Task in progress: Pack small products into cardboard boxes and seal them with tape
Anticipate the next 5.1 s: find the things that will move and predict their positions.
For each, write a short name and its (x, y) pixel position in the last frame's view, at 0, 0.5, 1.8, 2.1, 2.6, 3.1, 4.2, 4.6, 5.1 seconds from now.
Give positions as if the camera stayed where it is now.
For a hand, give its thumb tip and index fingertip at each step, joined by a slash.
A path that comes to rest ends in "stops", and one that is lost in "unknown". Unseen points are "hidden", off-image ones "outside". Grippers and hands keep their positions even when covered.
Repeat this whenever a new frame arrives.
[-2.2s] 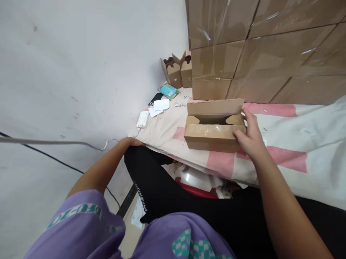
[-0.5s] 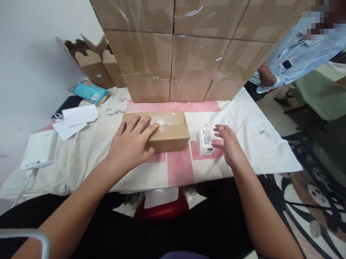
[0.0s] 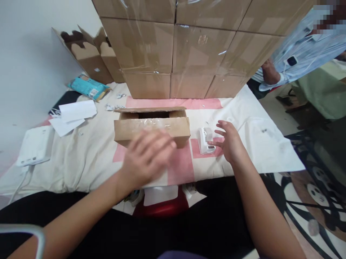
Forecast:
left hand: (167, 158)/(180, 149) (218, 150)/(219, 127) (217, 151)/(208, 123) (218, 150)/(208, 124) (219, 151)/(209, 124) (219, 155)/(212, 125) (217, 150)/(209, 125) (216, 149)/(205, 121) (216, 149)/(205, 122)
right hand: (221, 122)/(218, 123) (228, 123)/(222, 123) (212, 148)/(213, 154) (205, 153)/(209, 164) (207, 160)/(221, 168) (213, 153)/(215, 153) (209, 149)/(212, 158) (210, 150)/(213, 160) (209, 155)/(216, 165)

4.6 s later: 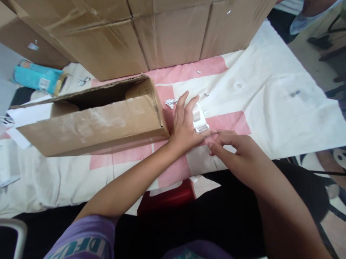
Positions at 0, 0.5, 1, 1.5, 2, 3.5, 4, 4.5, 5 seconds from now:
left hand: (218, 137)/(200, 96) (219, 138)/(199, 97) (218, 136)/(201, 98) (214, 133)/(204, 98) (211, 133)/(205, 97) (214, 138)/(205, 98) (203, 131)/(203, 96) (211, 134)/(205, 95) (212, 136)/(206, 94)
right hand: (209, 143)/(214, 157) (209, 146)/(220, 160) (209, 146)/(222, 158) (207, 146)/(215, 158) (209, 146)/(213, 157) (207, 148)/(214, 159) (208, 148)/(217, 158) (207, 146)/(215, 158) (206, 144)/(211, 156)

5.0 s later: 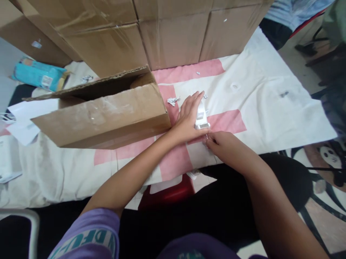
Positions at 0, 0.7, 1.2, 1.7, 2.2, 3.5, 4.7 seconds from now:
small brown cardboard box: (104, 111) (104, 111) (104, 111) (104, 111) (104, 111) (104, 111) (110, 133)
strip of clear tape: (205, 135) (204, 133) (202, 137) (202, 141) (208, 147) (138, 154) (90, 140)
left hand: (212, 132)/(207, 93) (208, 131)/(195, 93) (200, 137)/(190, 95) (200, 137)/(189, 95) (208, 130)/(198, 106) (107, 179)/(111, 176) (59, 156)/(30, 130)
right hand: (206, 140)/(211, 150) (205, 143)/(206, 147) (202, 147)/(201, 147) (200, 159)/(195, 153) (202, 165)/(202, 164) (158, 132)/(166, 115) (136, 130)/(118, 116)

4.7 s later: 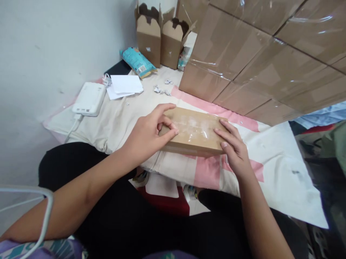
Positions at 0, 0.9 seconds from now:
left hand: (174, 131)/(175, 110) (175, 127)/(176, 100)

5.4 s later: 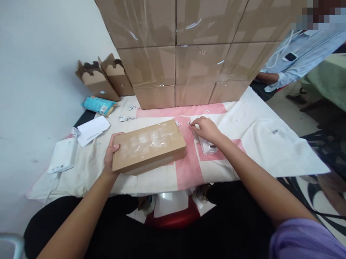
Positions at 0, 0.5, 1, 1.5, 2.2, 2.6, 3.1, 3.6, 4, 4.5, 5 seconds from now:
small brown cardboard box: hidden (147, 148) (151, 148) (144, 147) (144, 139) stops
small white printed sticker: (190, 124) (179, 124) (177, 120) (194, 122) (187, 145) (162, 172) (160, 174) (159, 178) (158, 176) (157, 174) (153, 167)
right hand: (193, 127)/(190, 128) (187, 130)/(179, 127) (179, 133)/(175, 131) (190, 121)/(192, 118) (187, 148)/(189, 141) (168, 172)/(164, 166) (166, 173)/(164, 174) (166, 178)/(159, 182) (163, 181)/(157, 185) (165, 183)/(159, 185) (162, 187)/(159, 190)

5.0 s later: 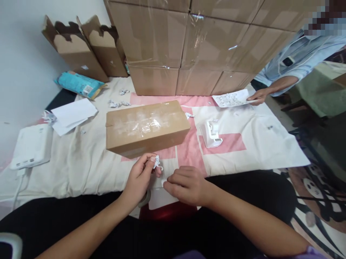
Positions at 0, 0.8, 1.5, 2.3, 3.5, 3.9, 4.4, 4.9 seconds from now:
small brown cardboard box: (147, 129) (147, 129) (157, 132) (149, 135) stops
small white printed sticker: (157, 162) (180, 147) (199, 135) hidden (184, 138) stops
left hand: (158, 157)/(160, 162) (205, 150)/(205, 151) (143, 110)/(132, 103) (128, 120)/(125, 115) (128, 118)/(124, 114) stops
right hand: (169, 183)/(166, 187) (192, 145)/(188, 144) (203, 134)/(201, 137) unknown

